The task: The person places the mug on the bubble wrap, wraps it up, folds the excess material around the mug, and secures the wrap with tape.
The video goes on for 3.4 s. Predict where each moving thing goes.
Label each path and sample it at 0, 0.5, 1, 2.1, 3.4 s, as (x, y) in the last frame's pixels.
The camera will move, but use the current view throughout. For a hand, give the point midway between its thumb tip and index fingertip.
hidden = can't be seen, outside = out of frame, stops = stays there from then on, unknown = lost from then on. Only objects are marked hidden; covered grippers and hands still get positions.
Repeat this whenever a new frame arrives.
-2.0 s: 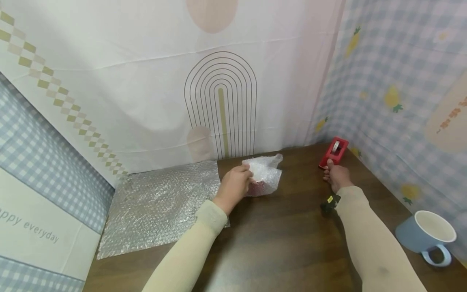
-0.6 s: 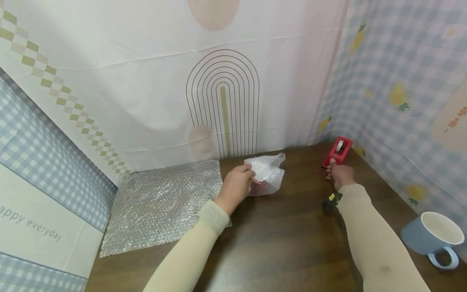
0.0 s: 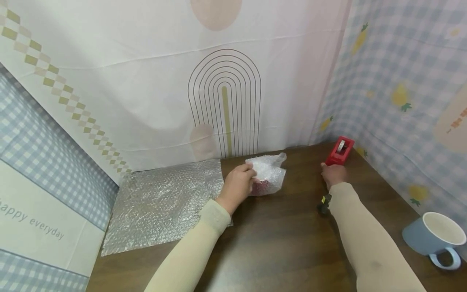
strip of clear tape: (325, 163) (324, 161) (300, 154) (253, 162) (262, 162)
right hand: (324, 169) (322, 168) (302, 154) (256, 165) (267, 161)

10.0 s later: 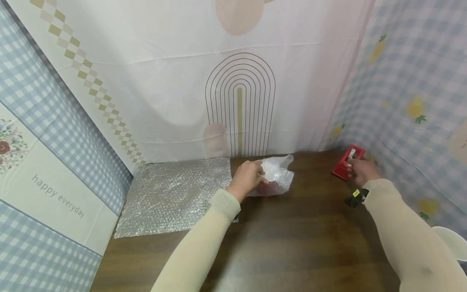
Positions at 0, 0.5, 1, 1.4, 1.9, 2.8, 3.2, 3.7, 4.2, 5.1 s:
strip of clear tape: hidden hidden (349, 159) (346, 164) (346, 164) (345, 165) (339, 171) (330, 166) (291, 155) (265, 165)

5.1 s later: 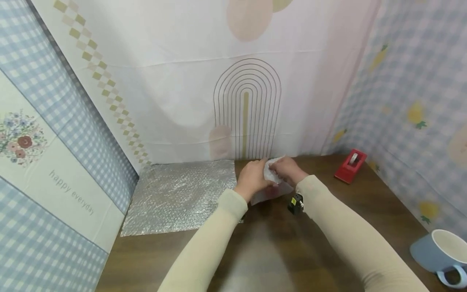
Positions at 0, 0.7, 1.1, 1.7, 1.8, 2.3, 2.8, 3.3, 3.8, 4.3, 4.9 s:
red mug in bubble wrap: (274, 180) (273, 180) (274, 179) (273, 178) (273, 179) (273, 179) (272, 179) (272, 179) (273, 179) (276, 179) (294, 173)
strip of clear tape: (269, 167) (271, 168) (274, 172) (278, 178) (277, 179) (276, 179) (276, 180) (277, 181) hidden hidden hidden
left hand: (273, 171) (275, 174) (274, 174) (274, 174) (274, 174) (274, 175) (274, 175) (276, 175) (267, 177) (265, 179) (284, 173)
right hand: (274, 170) (273, 170) (278, 169) (282, 183) (282, 184) (282, 185) (283, 186) (286, 188) (293, 185) (295, 184) (314, 178)

